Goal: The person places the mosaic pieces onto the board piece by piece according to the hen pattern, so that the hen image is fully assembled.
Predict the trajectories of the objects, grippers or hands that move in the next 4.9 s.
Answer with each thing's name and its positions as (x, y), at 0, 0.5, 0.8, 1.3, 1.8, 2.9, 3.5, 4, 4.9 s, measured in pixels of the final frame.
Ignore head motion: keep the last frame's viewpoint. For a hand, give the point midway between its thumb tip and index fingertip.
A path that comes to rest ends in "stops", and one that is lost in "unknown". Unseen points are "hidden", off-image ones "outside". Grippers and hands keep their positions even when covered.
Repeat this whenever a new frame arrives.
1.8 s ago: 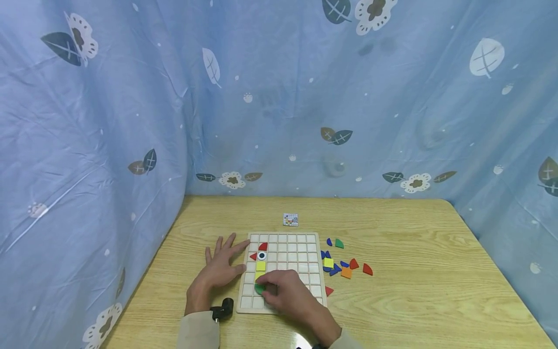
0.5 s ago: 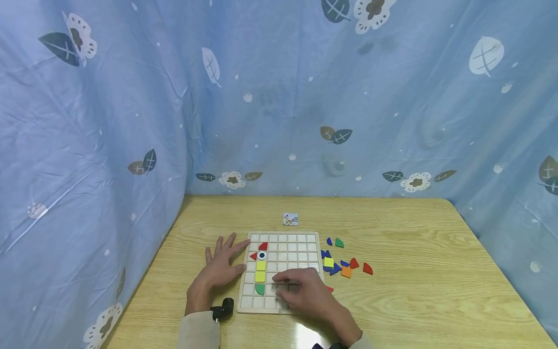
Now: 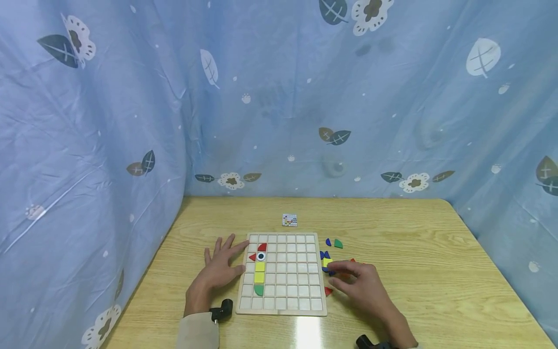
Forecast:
yellow square tile: (327, 263) (327, 263) (328, 262) (328, 262) (328, 262) (330, 261) (310, 277) (282, 289) (268, 289)
right hand: (329, 277) (332, 267) (330, 264) (332, 263) (331, 263) (333, 263) (315, 277) (285, 290) (268, 290)

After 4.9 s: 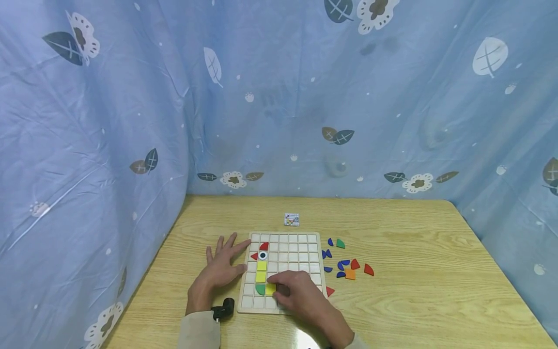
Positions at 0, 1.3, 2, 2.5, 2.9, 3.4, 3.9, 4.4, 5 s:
green quarter-circle tile: (340, 243) (340, 243) (343, 242) (344, 242) (350, 249) (348, 250) (348, 252) (325, 266) (292, 281)
right hand: (270, 290) (268, 283) (333, 240) (344, 243) (354, 250) (347, 249) (346, 252) (320, 270) (288, 285)

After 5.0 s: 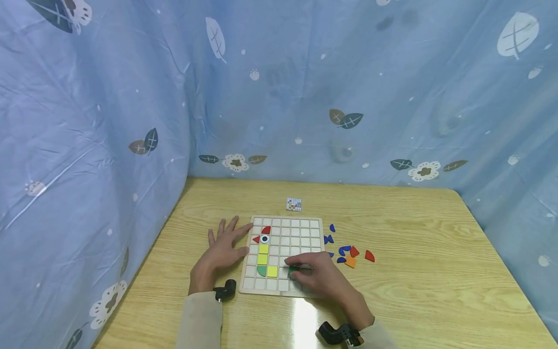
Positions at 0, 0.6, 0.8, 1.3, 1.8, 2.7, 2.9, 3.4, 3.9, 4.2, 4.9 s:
green quarter-circle tile: (294, 268) (283, 271) stops
orange square tile: (351, 262) (351, 262) (351, 262) (351, 262) (351, 262) (351, 262) (351, 262) (351, 262) (351, 260) (345, 259) (301, 256)
right hand: (289, 271) (278, 274) (281, 273) (281, 272) (297, 270) (364, 274) (364, 270) (359, 263) (353, 261) (349, 260) (305, 257)

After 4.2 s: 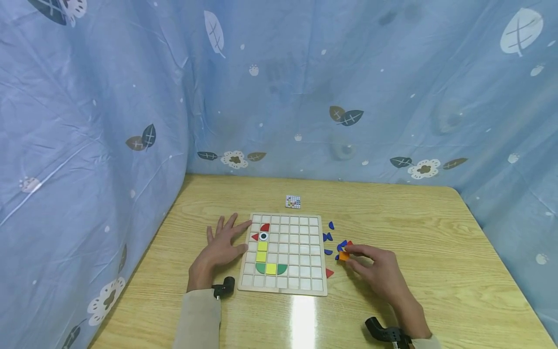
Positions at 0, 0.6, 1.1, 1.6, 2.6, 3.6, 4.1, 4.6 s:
orange square tile: (344, 257) (300, 254) (285, 257) stops
red quarter-circle tile: (350, 243) (350, 243) (350, 243) (350, 243) (350, 243) (352, 246) (355, 256) (358, 259)
right hand: (348, 258) (304, 255) (286, 258) (284, 259) (345, 259) (352, 247) (356, 257) (360, 260)

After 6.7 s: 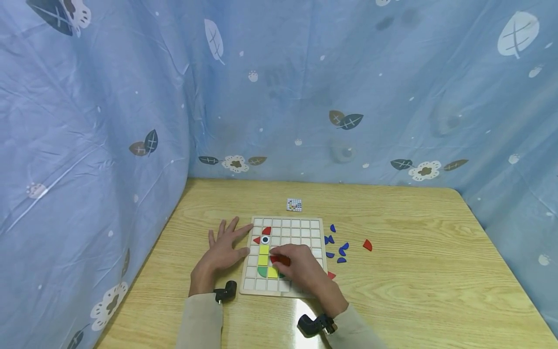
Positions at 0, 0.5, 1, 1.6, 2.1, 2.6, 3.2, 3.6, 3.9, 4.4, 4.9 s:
red quarter-circle tile: (368, 245) (368, 245) (368, 245) (370, 249) (371, 252) (371, 259) (367, 257) (343, 257) (322, 259) (300, 261) (295, 261)
right hand: (271, 261) (270, 261) (290, 255) (351, 237) (370, 252) (372, 258) (367, 256) (343, 257) (321, 259) (296, 262) (293, 263)

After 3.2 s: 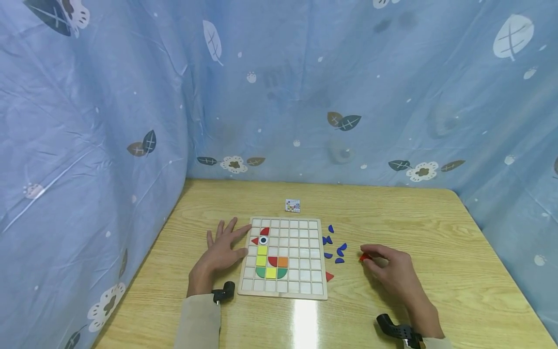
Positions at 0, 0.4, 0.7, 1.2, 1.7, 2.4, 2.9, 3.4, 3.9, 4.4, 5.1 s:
red quarter-circle tile: (364, 257) (340, 257) (320, 259) (298, 261) (293, 262) stops
right hand: (365, 257) (341, 258) (319, 259) (294, 263) (291, 263) (302, 262) (342, 269) (347, 276) (332, 276) (326, 279) (329, 279)

